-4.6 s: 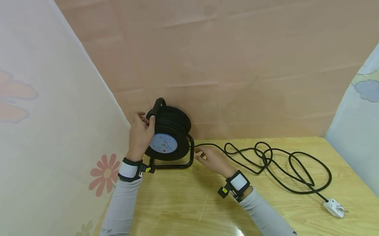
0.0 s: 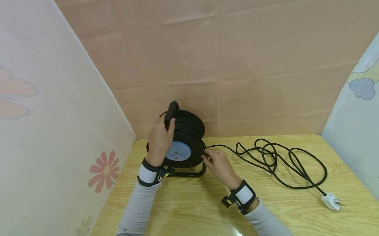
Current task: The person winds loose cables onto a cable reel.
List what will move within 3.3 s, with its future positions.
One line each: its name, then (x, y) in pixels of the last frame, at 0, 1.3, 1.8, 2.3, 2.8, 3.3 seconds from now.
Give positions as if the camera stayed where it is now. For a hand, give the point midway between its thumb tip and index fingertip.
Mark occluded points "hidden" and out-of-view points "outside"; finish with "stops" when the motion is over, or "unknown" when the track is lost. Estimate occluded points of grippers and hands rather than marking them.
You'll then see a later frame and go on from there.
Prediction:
black cable reel with blue socket face: (181, 142) (186, 144) stops
left hand: (173, 117) (181, 120) (182, 120) (164, 136) (160, 151) (167, 149)
right hand: (205, 158) (213, 163) (214, 164) (226, 156) (226, 152) (226, 152)

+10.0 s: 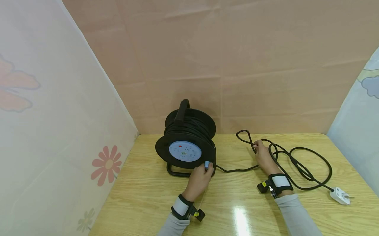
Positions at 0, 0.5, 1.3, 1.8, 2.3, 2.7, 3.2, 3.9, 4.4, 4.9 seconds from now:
left hand: (213, 171) (212, 171) (212, 172) (210, 174) (205, 175) (199, 175) (192, 176) (185, 174) stops
right hand: (260, 145) (255, 150) (257, 149) (259, 148) (259, 148) (259, 147) (260, 147) (258, 146) (254, 151) (255, 150)

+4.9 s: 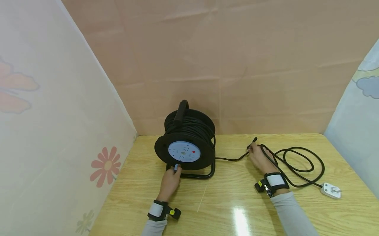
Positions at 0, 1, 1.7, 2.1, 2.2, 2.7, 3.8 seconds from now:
left hand: (182, 174) (178, 172) (176, 172) (175, 170) (174, 170) (172, 169) (171, 168)

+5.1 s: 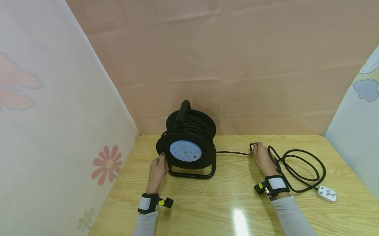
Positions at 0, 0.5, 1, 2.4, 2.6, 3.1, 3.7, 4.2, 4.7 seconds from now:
left hand: (165, 161) (163, 158) (163, 155) (166, 148) (168, 148) (171, 147) (176, 145) (180, 145) (184, 145)
right hand: (258, 145) (259, 146) (259, 146) (253, 148) (252, 149) (249, 150) (245, 154) (245, 157) (247, 156)

